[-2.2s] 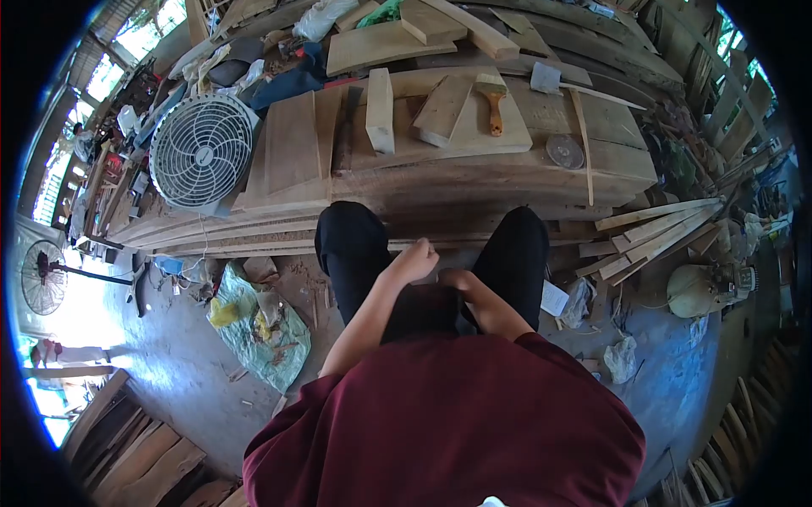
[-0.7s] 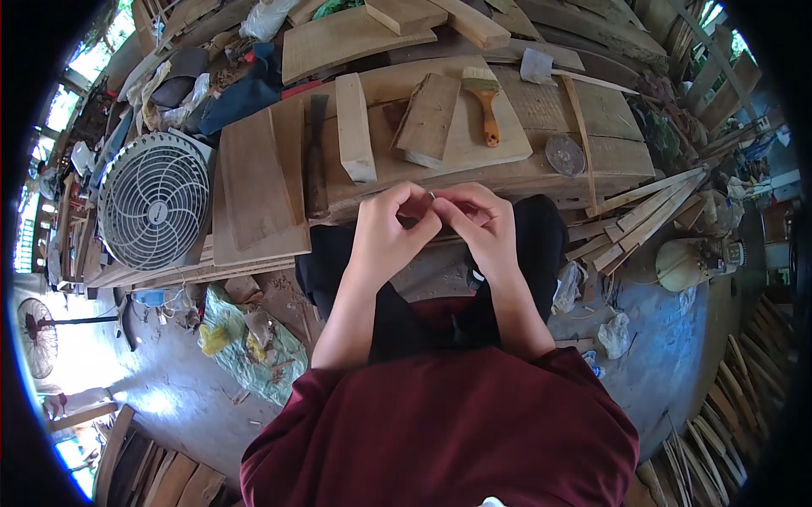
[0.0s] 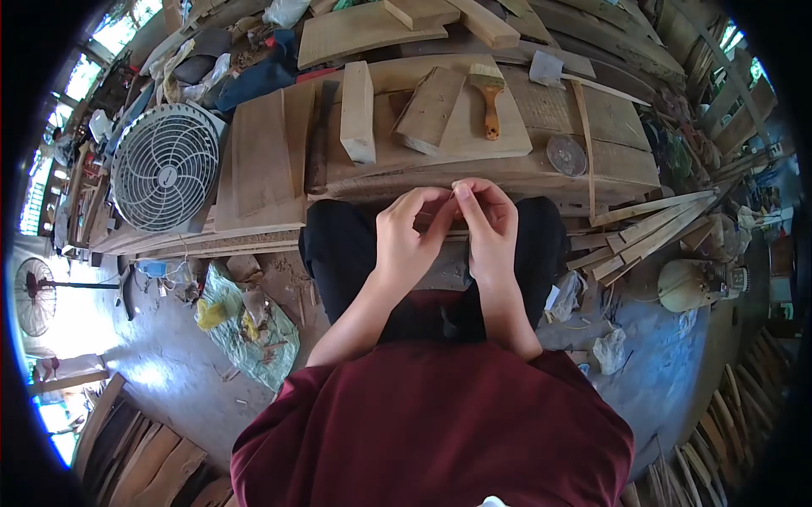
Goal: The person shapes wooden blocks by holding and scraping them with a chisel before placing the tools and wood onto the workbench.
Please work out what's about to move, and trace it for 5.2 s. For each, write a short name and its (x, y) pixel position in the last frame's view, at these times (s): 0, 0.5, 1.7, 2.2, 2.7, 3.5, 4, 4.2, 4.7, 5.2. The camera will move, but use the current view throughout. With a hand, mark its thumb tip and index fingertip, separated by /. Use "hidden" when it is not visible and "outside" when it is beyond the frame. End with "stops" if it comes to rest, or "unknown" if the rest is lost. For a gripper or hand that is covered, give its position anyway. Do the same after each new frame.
pale wooden block: (358, 112) (358, 112) (358, 112) (358, 112) (358, 112) (358, 112) (358, 112) (358, 112) (357, 108) (251, 87)
small silver nail: hidden (459, 202) (270, 150) (250, 155) stops
left hand: (451, 207)/(447, 198) (447, 209)/(452, 207) (251, 163)/(249, 168) (244, 164)/(244, 165) (278, 177)/(225, 162) (329, 162)/(328, 146) (332, 133)/(331, 113) (343, 123)/(326, 107) (344, 120)/(323, 112) (241, 102)/(221, 92)
right hand: (461, 189)/(456, 188) (468, 202)/(464, 198) (272, 142)/(273, 144) (304, 183)/(298, 168) (433, 166)/(435, 150) (465, 179)/(473, 152) (461, 169)/(467, 141) (458, 169)/(466, 142) stops

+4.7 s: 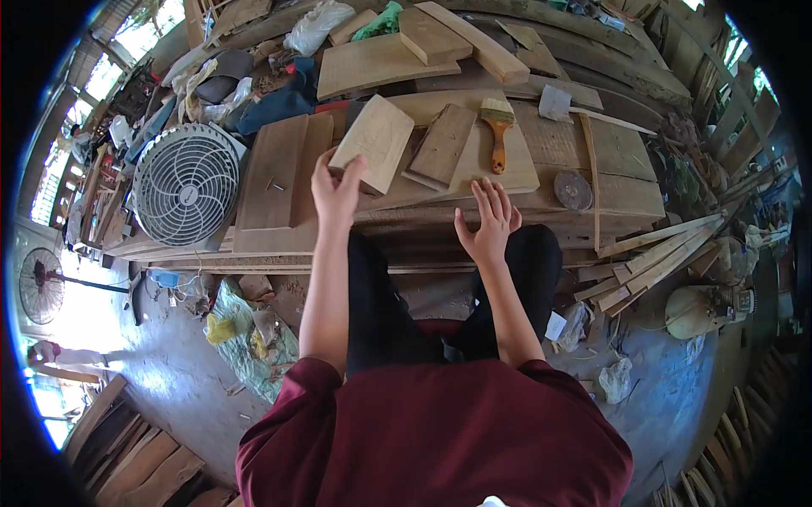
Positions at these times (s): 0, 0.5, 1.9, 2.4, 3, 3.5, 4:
wood-handled chisel: (354, 113) (354, 113) (392, 141) (427, 163) (409, 120) (436, 161) (421, 138)
pale wooden block: (373, 143) (272, 115) stops
left hand: (360, 156)/(341, 146) (262, 130)/(244, 118) (385, 192)/(368, 187) (406, 187)/(383, 196) (403, 166)/(390, 186) (414, 193)/(394, 202) (408, 176)/(398, 195)
right hand: (461, 210)/(475, 184) (465, 209)/(475, 183) (425, 180)/(476, 151) stops

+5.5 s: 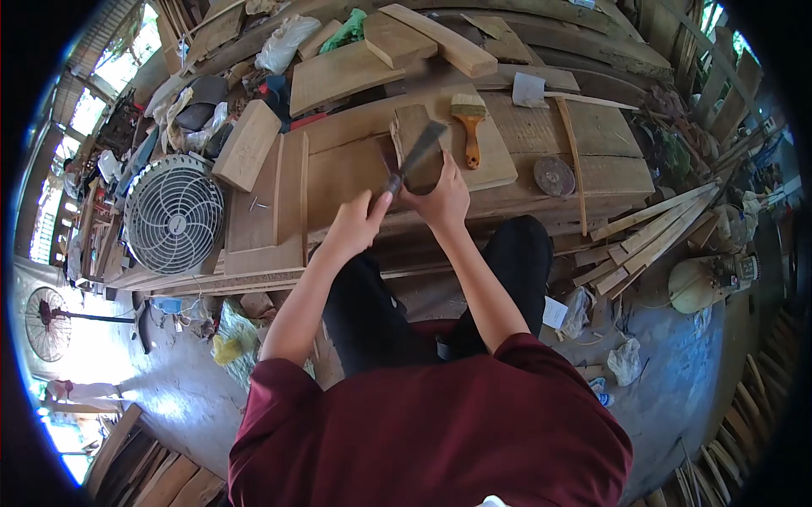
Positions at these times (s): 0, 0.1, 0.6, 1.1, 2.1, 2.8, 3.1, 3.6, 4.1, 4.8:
wood-handled chisel: (405, 171) (407, 174) (394, 172) (388, 166) (401, 214) (344, 210) (379, 194) (379, 187) (388, 184) (389, 182)
brown rough-edged wooden block: (416, 144) (416, 144) (419, 148) (418, 148) (451, 160) (419, 158) (406, 158) stops
reddish sandpaper piece: (386, 151) (386, 151) (386, 151) (386, 151) (386, 151) (326, 160) stops
left hand: (389, 195)/(374, 215) (392, 203)/(384, 220) (394, 222)/(371, 203) (386, 213)/(364, 191) (400, 257)/(384, 239) (351, 250)/(337, 242) (379, 238)/(362, 230) (377, 230)/(357, 224) (385, 227)/(365, 219) (387, 223)/(366, 221)
right hand: (404, 186)/(448, 149) (404, 188)/(446, 149) (401, 189)/(447, 150) (402, 187)/(447, 151) (451, 201)/(492, 168) (435, 191)/(459, 144) (413, 188)/(449, 134) stops

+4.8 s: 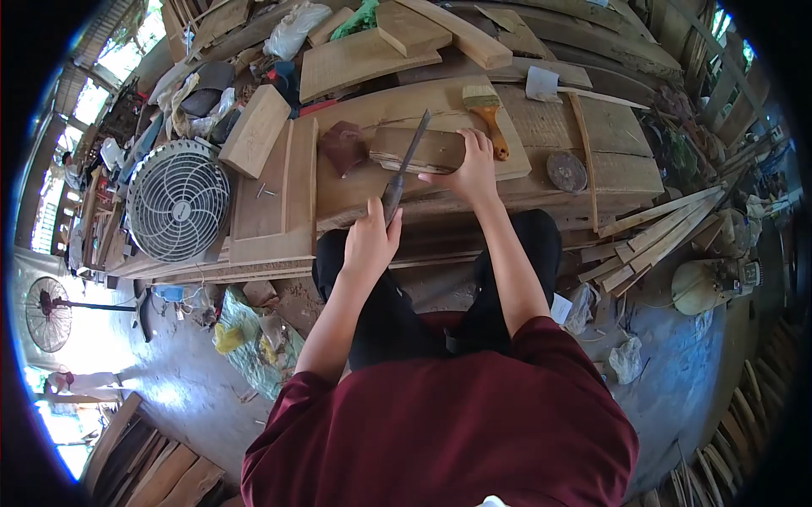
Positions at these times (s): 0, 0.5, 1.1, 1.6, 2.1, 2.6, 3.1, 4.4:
wood-handled chisel: (402, 171) (396, 155) (400, 156) (402, 164) (391, 157) (396, 162) (396, 160) (401, 178)
left hand: (400, 212)/(378, 210) (397, 203)/(373, 205) (398, 203)/(374, 203) (398, 207)/(376, 205) (394, 202)/(370, 204) (392, 206)/(369, 207) (393, 203)/(370, 201) (392, 230)/(373, 206)

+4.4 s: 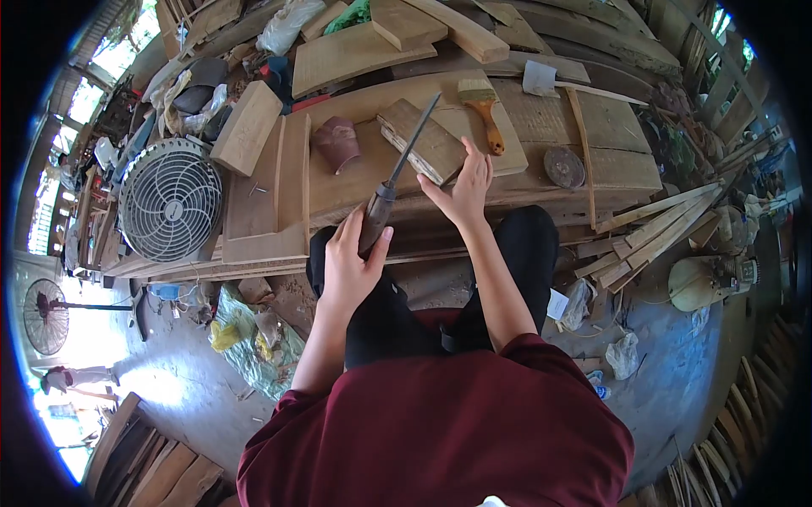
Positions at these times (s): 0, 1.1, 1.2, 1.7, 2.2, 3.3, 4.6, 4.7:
wood-handled chisel: (395, 175) (413, 167) (410, 174) (417, 164) (418, 177) (422, 163) (408, 166) (402, 165)
left hand: (386, 228)/(367, 204) (408, 215)/(383, 211) (405, 212)/(382, 209) (409, 211)/(384, 204) (408, 217)/(384, 210) (412, 207)/(387, 202) (403, 209)/(380, 210) (398, 210)/(375, 213)

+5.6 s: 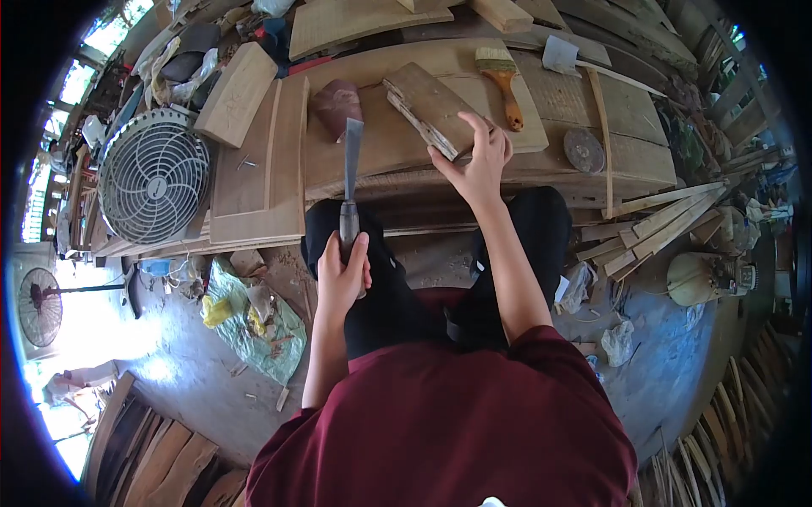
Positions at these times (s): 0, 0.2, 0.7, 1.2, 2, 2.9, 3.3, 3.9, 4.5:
wood-handled chisel: (349, 193) (357, 197) (364, 200) (402, 163) (417, 163) (412, 162) (417, 149) (412, 147) (406, 141)
left hand: (364, 234)/(361, 248) (371, 239)/(367, 251) (375, 241)/(372, 247) (396, 211)/(384, 213) (406, 221)/(392, 196) (397, 204)/(368, 196) (402, 200)/(371, 189) (408, 197)/(376, 192) (398, 192)/(369, 182)
right hand: (434, 150)/(467, 114) (435, 152)/(452, 115) (434, 152)/(473, 108) (433, 153)/(489, 114) stops

